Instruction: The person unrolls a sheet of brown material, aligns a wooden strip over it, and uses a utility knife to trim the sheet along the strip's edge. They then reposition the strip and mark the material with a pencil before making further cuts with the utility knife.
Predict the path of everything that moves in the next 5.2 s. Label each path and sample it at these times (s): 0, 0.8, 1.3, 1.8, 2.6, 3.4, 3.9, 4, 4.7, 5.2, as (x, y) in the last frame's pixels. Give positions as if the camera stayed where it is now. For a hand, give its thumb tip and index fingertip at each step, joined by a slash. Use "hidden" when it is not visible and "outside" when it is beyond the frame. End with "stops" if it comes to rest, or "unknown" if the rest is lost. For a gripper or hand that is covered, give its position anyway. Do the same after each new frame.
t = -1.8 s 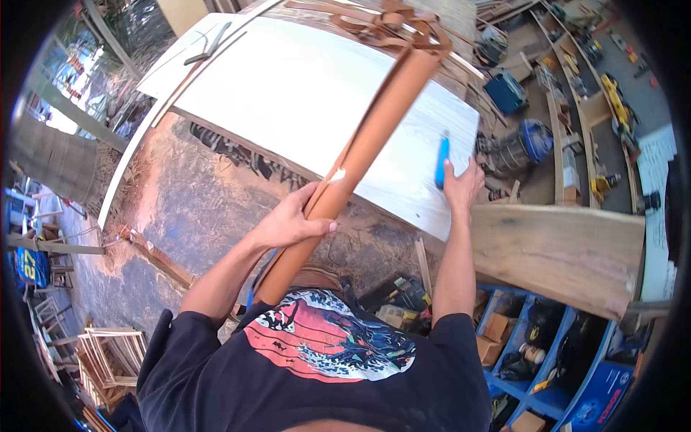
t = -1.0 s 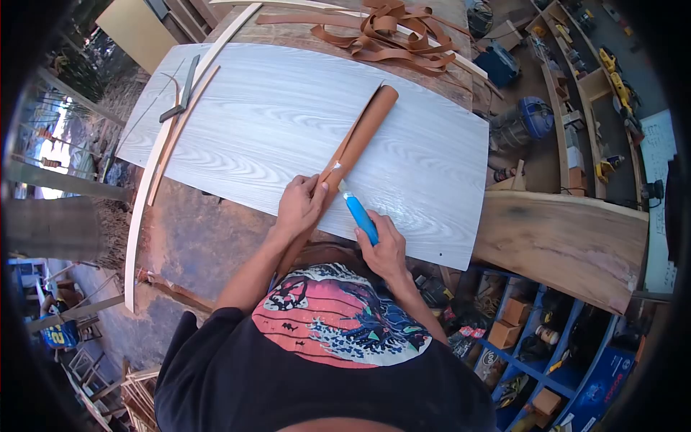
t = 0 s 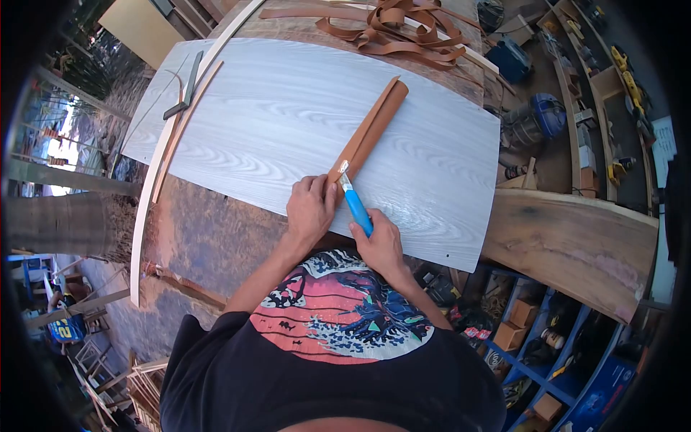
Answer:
brown leather-like sheet: (347, 168) (343, 169) (344, 168) (345, 168) (341, 168) (344, 166) (339, 166) (339, 171) (308, 180) (263, 155)
blue utility knife: (356, 206) (442, 209) (359, 213) (362, 210) (390, 208) (363, 198) (462, 172) (467, 177) (440, 82) (444, 58)
left hand: (333, 186)/(326, 177) (333, 187)/(322, 174) (332, 186)/(323, 177) (334, 187)/(324, 177) (331, 185)/(321, 175) (332, 184)/(323, 175) (319, 172)/(313, 178) (308, 165)/(304, 180) (254, 164)/(262, 183) (186, 94)/(200, 113)
right hand: (357, 222)/(370, 205) (427, 219)/(429, 223) (355, 226)/(365, 216) (356, 222)/(366, 217) (380, 219)/(388, 210) (353, 214)/(363, 207) (448, 180)/(458, 180) (454, 186)/(465, 183) (421, 86)/(427, 76) (362, 197)/(363, 184)

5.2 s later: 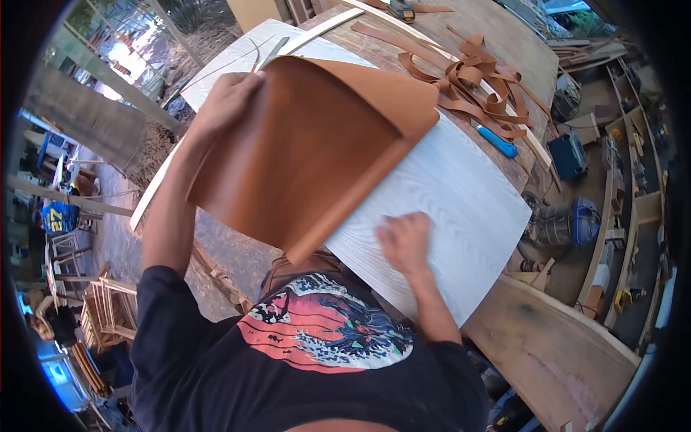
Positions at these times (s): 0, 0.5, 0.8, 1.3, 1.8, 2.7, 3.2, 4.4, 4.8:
brown leather-like sheet: (308, 157) (337, 158) (364, 174) (375, 166) (400, 184) (397, 200) (416, 202) (423, 219) (430, 218)
metal try square: (272, 52) (272, 52) (272, 52) (272, 52) (280, 69) (274, 74) stops
left hand: (262, 74)/(268, 95) (304, 101)/(296, 120) (319, 114)/(317, 120) (315, 121)/(314, 110) (284, 99)/(285, 90) (239, 85)/(245, 87) (354, 214)/(374, 183) (318, 136)/(310, 136) (317, 121)/(310, 123)
right hand: (380, 231)/(385, 220) (310, 235)/(323, 221) (400, 264)/(424, 255) (407, 277)/(432, 271) (420, 287)/(446, 287) (414, 293)/(444, 294) (435, 298)/(462, 299) (481, 319)/(497, 316) (482, 309)/(501, 308)

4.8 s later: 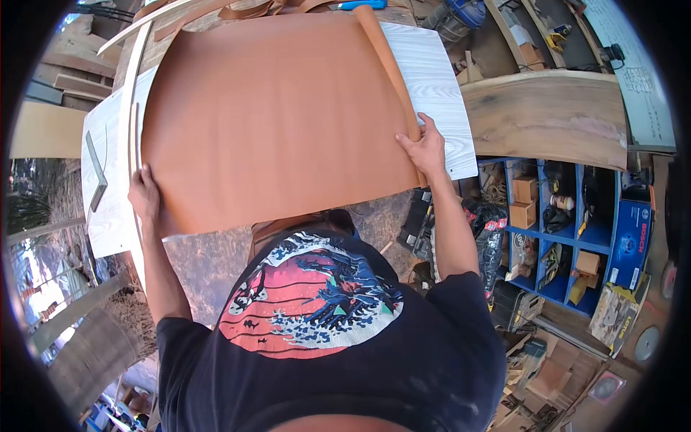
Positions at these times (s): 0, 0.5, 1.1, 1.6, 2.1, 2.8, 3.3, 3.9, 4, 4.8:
brown leather-like sheet: (279, 121) (280, 124) (272, 124) (238, 135) (240, 137) (266, 124) (259, 117) (252, 129) (252, 132) (286, 116)
long wide pale wooden strip: (125, 135) (125, 135) (125, 135) (125, 135) (132, 240) (158, 207) (338, 214) (351, 191) (349, 189) (337, 191)
left hand: (144, 164)/(145, 171) (145, 169)/(143, 175) (145, 181)/(142, 179) (119, 220)/(108, 223) (142, 245)/(127, 251) (165, 261)/(136, 243) (344, 234)/(336, 196) (374, 227)/(373, 198) (361, 221)/(360, 193) (337, 214)/(334, 178)
right hand: (403, 133)/(419, 117) (415, 133)/(424, 137) (422, 138)/(427, 135) (416, 136)/(422, 136) (416, 136)/(422, 136) (419, 135)/(423, 135) (421, 135)/(426, 135) (417, 136)/(423, 137) (417, 135)/(423, 136) (447, 175)/(462, 154)

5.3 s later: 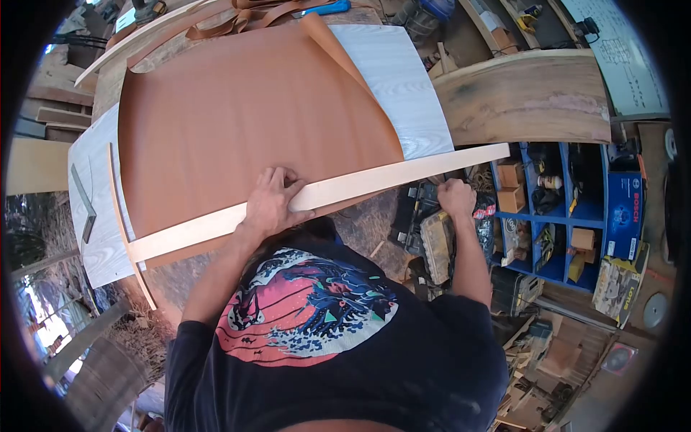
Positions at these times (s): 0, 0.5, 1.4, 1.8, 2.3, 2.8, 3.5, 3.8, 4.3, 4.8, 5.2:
brown leather-like sheet: (254, 132) (256, 135) (219, 154) (221, 150) (250, 138) (251, 135) (252, 134) (252, 133) (254, 135) (238, 136) (238, 136)
left hand: (310, 215)/(304, 184) (248, 182)/(235, 163) (136, 225)/(132, 225) (136, 224)/(132, 225) (142, 250)/(140, 240) (136, 238)/(131, 232) (136, 236)/(134, 234) (135, 237)/(134, 234) (135, 237)/(133, 234) (133, 260)/(132, 243) (138, 273)/(130, 247)
right hand: (439, 187)/(449, 188) (396, 148)/(404, 138) (392, 137)/(393, 137) (392, 133)/(392, 132) (415, 166)/(409, 150) (400, 153)/(403, 148) (401, 157)/(404, 155) (401, 157)/(405, 154) (401, 158)/(405, 156) (419, 180)/(409, 159) (419, 184)/(407, 159)

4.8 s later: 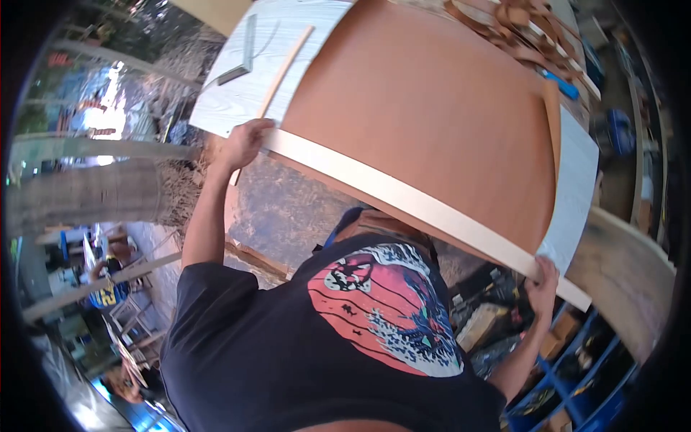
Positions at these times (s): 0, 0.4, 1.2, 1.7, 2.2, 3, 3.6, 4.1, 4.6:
long wide pale wooden strip: (430, 211) (424, 204) (414, 201) (422, 195) (441, 206) (443, 204) (425, 195) (439, 202) (439, 203)
short thin wooden slat: (269, 99) (263, 96) (254, 108) stops
left hand: (259, 138)/(270, 123) (253, 151)/(266, 125) stops

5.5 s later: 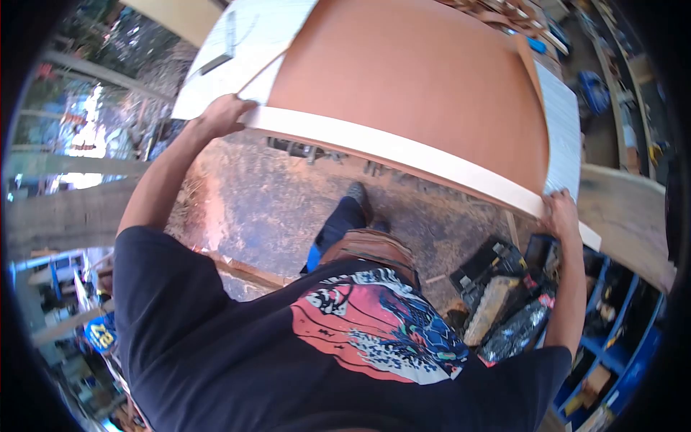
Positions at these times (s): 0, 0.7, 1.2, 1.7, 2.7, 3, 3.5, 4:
blue utility knife: (533, 44) (533, 44) (533, 44) (533, 44) (512, 34) (559, 50) (523, 148) (504, 190)
long wide pale wooden strip: (430, 160) (427, 160) (441, 165) (445, 168) (363, 141) (387, 141) (398, 148) (388, 147)
left hand: (238, 126)/(254, 106) (239, 125)/(252, 106) (460, 155)/(472, 135) (472, 166)/(485, 153) (444, 165)/(458, 130) (446, 162)/(460, 130) (450, 164)/(460, 138) (448, 165)/(458, 144)
right hand: (545, 223)/(546, 201) (543, 224)/(545, 199) (544, 223)/(548, 207) (549, 210)/(552, 191) (514, 39)/(511, 28) (556, 50)/(559, 45) (521, 144)/(513, 134) (519, 173)/(514, 163)

